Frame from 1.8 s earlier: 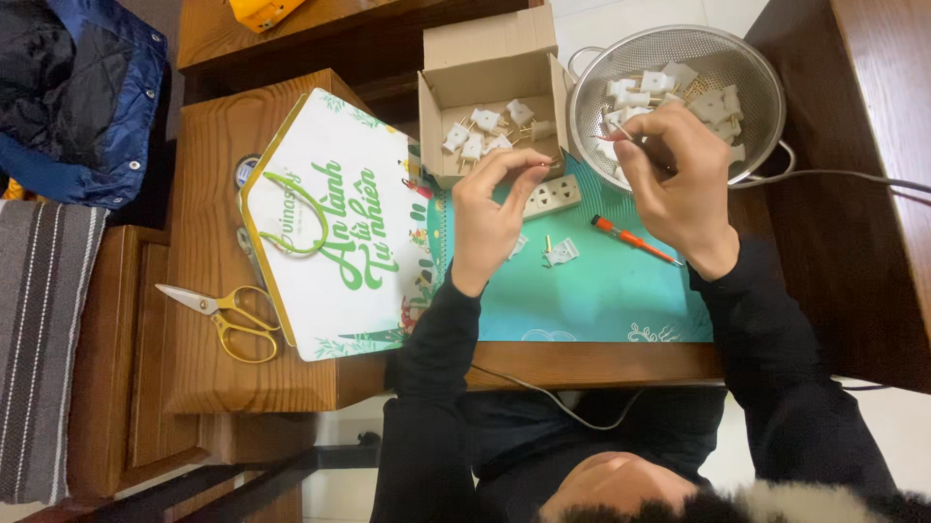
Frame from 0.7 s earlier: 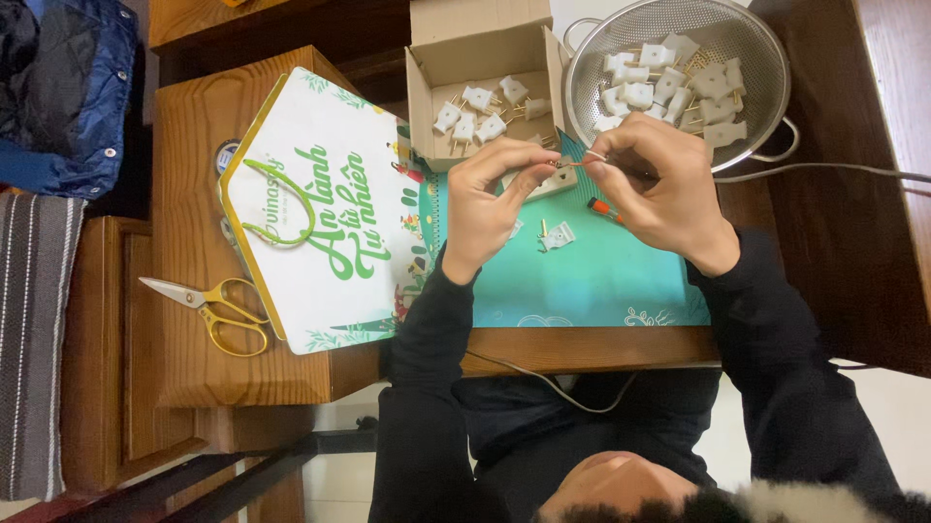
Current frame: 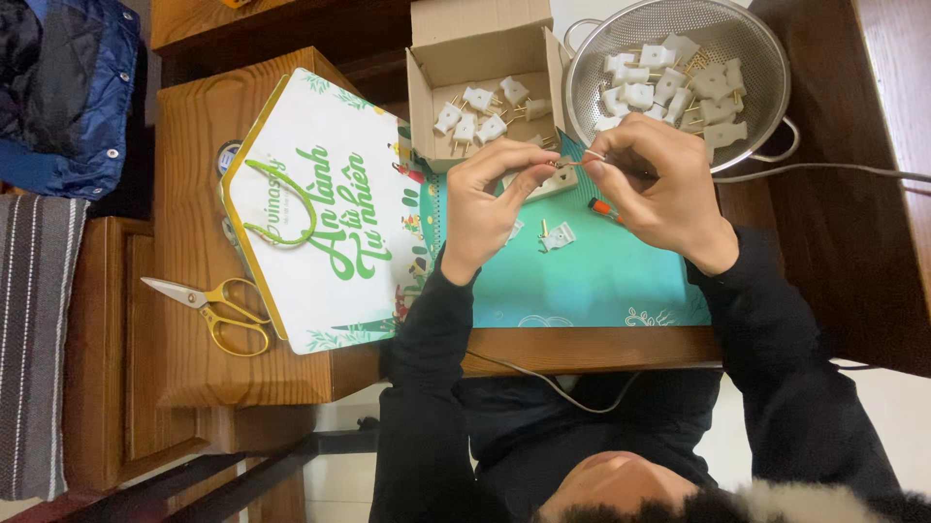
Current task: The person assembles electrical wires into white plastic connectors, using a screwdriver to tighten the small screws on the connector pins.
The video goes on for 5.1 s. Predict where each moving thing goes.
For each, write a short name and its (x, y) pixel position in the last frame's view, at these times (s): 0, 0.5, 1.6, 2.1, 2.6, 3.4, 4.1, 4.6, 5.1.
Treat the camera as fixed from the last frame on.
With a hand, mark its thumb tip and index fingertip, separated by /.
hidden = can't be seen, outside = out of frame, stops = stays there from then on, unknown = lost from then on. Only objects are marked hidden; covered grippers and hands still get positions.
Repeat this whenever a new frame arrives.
dark electrical cable with stripped ends: (778, 169) (776, 167) (765, 170) (764, 169) (765, 180) stops
left hand: (554, 164)/(556, 158) (556, 165)/(558, 157) (563, 173)/(563, 168) (558, 175)/(562, 170) (566, 171)/(556, 159) (565, 167)/(565, 154) (562, 165)/(566, 150) (572, 171)/(576, 155) (572, 166)/(574, 149)
right hand: (595, 157)/(593, 156) (588, 159)/(587, 156) (579, 165)/(581, 164) (575, 169)/(574, 170) (574, 165)/(573, 154) stops

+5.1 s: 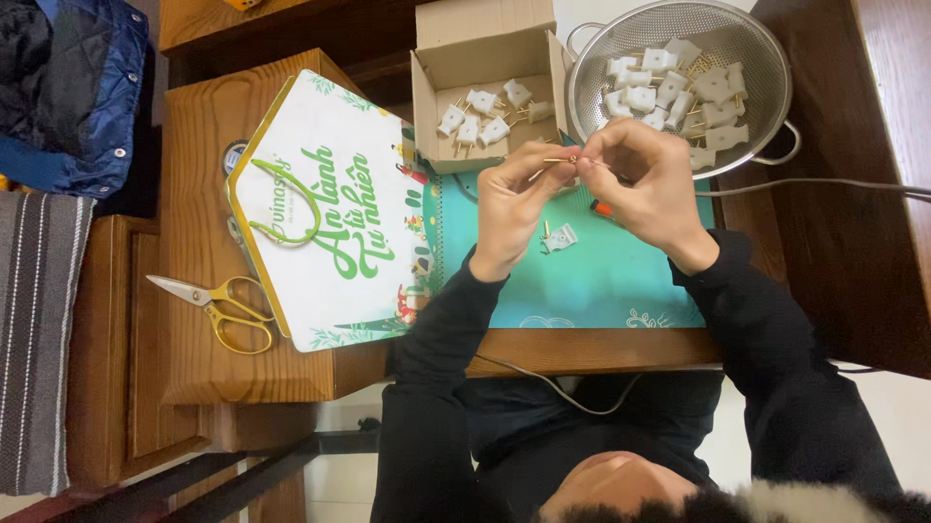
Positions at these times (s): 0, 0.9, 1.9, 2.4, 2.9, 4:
brass plug pin with screw: (560, 160) (554, 153) (550, 151) (551, 150) (542, 143) (533, 140)
left hand: (574, 167)/(577, 151) (558, 164)/(568, 153) (558, 162)/(564, 148) (561, 162)/(565, 153) (555, 152)/(562, 139) (548, 153)/(556, 138)
right hand: (578, 162)/(581, 158) (578, 156)/(575, 157) (582, 157)/(588, 154) (580, 157)/(590, 157) (573, 147)/(577, 160) (558, 161)/(578, 163)

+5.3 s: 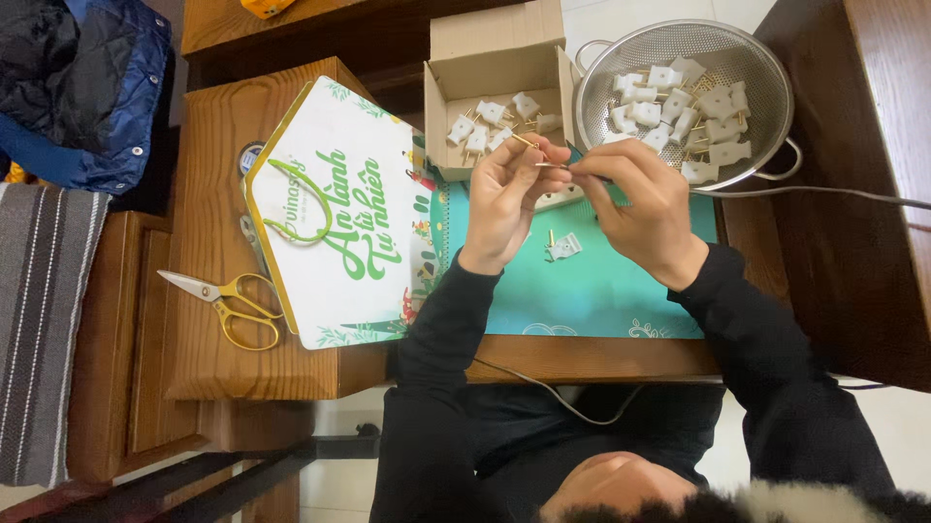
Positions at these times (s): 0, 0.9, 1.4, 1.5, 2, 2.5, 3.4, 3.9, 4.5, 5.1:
orange screwdriver: hidden hidden hidden hidden (615, 254) (694, 153) (674, 149) (675, 149) (678, 149) (670, 149)
dark electrical cable with stripped ends: (745, 193) (738, 189) (738, 192) (738, 191) (761, 189) (712, 193) (698, 193) (696, 193) (817, 194) (807, 197)
brass plug pin with screw: (524, 141) (516, 136) (516, 139) (516, 138) (519, 139) (551, 156) (557, 157) (557, 156) (566, 159) (566, 158)
left hand: (536, 155)/(546, 144) (525, 151)/(536, 140) (527, 151)/(538, 140) (525, 150)/(537, 139) (531, 153)/(543, 144) (559, 165)/(571, 162) (563, 168)/(575, 160) (563, 166)/(575, 160) (572, 172)/(583, 163) (573, 170)/(583, 163)
right hand: (575, 166)/(573, 169) (606, 220)/(600, 218) (609, 224)/(598, 209) (611, 240)/(599, 221) (629, 261)/(620, 242) (752, 151)/(777, 126) (716, 141)/(740, 122) (719, 137)/(739, 122) (710, 141)/(728, 100) (700, 138)/(702, 112)

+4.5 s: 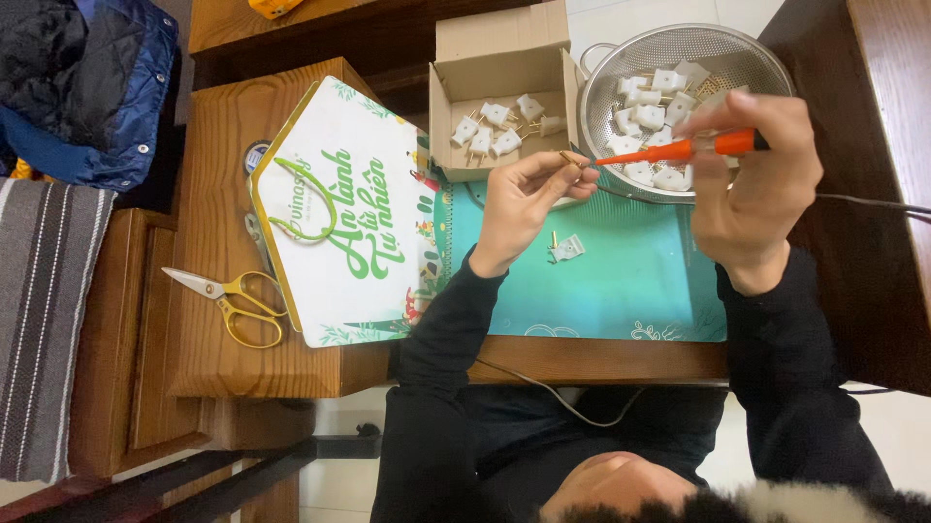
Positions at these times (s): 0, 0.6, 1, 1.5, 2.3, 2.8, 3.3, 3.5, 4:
orange screwdriver: (684, 150) (676, 150) (676, 148) (670, 150) (665, 150) stops
dark electrical cable with stripped ends: (822, 196) (811, 199) (811, 199) (817, 199) (805, 199) (796, 200) stops
right hand: (716, 143)/(734, 102) (706, 140)/(707, 113) (705, 138)/(710, 105) (697, 126)/(710, 124) (676, 137)/(702, 124) (657, 142)/(706, 126) (654, 141)/(703, 134) (674, 146)/(702, 128) (670, 139)/(694, 132)

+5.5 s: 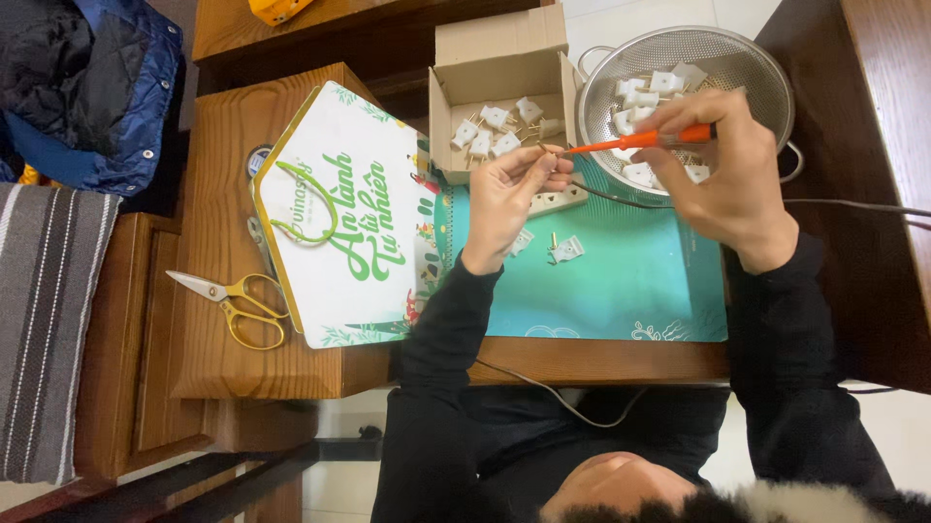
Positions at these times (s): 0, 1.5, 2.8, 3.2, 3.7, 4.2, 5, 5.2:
orange screwdriver: (643, 139) (649, 144) (650, 143) (647, 141) (645, 141) (659, 141) (623, 189) (630, 195)
dark electrical cable with stripped ends: (790, 200) (812, 204) (803, 201) (798, 200) (792, 200) (779, 200) (769, 205) (768, 206)
brass plug pin with screw: (547, 150) (551, 153) (553, 152) (552, 150) (549, 148) (532, 138) (554, 160) (555, 162)
left hand: (554, 159)/(564, 152) (559, 165)/(567, 157) (559, 163)/(567, 154) (558, 162)/(565, 153) (556, 161)/(563, 152) (545, 150)/(555, 142) (568, 168)/(562, 151) (572, 172)/(566, 156)
right hand: (647, 147)/(680, 130) (650, 150)/(680, 135) (642, 138)/(681, 133) (651, 134)/(681, 134) (646, 133)/(678, 133) (658, 122)/(678, 132) (582, 181)/(582, 167) (582, 176)/(583, 167)

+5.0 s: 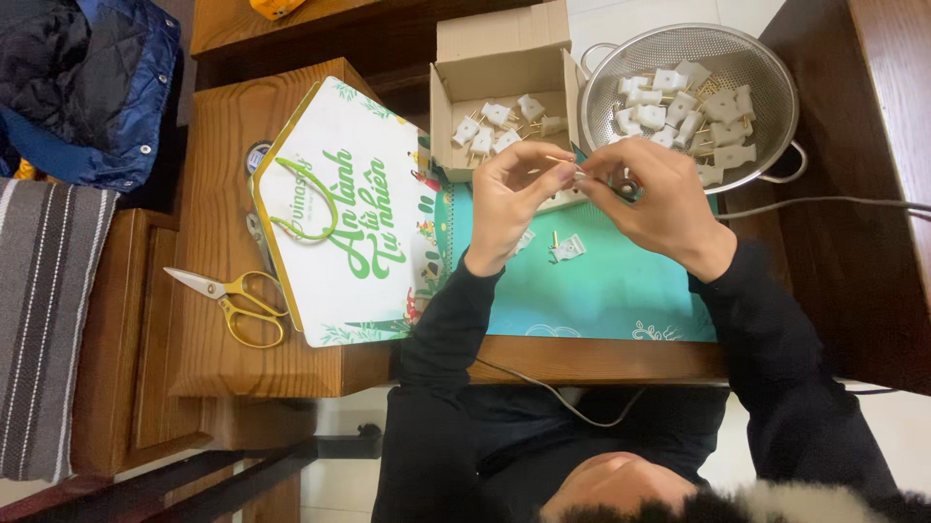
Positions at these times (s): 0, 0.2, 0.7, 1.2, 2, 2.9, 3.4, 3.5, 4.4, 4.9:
left hand: (571, 167)/(565, 150) (576, 171)/(569, 155) (570, 166)/(577, 159) (570, 164)/(573, 153) (581, 171)/(586, 149) (557, 154)/(556, 145) (540, 145)/(558, 138) (545, 147)/(552, 137) (585, 176)/(578, 150) (579, 173)/(570, 162)
right hand: (585, 181)/(585, 167) (585, 176)/(586, 167) (594, 170)/(593, 166) stops

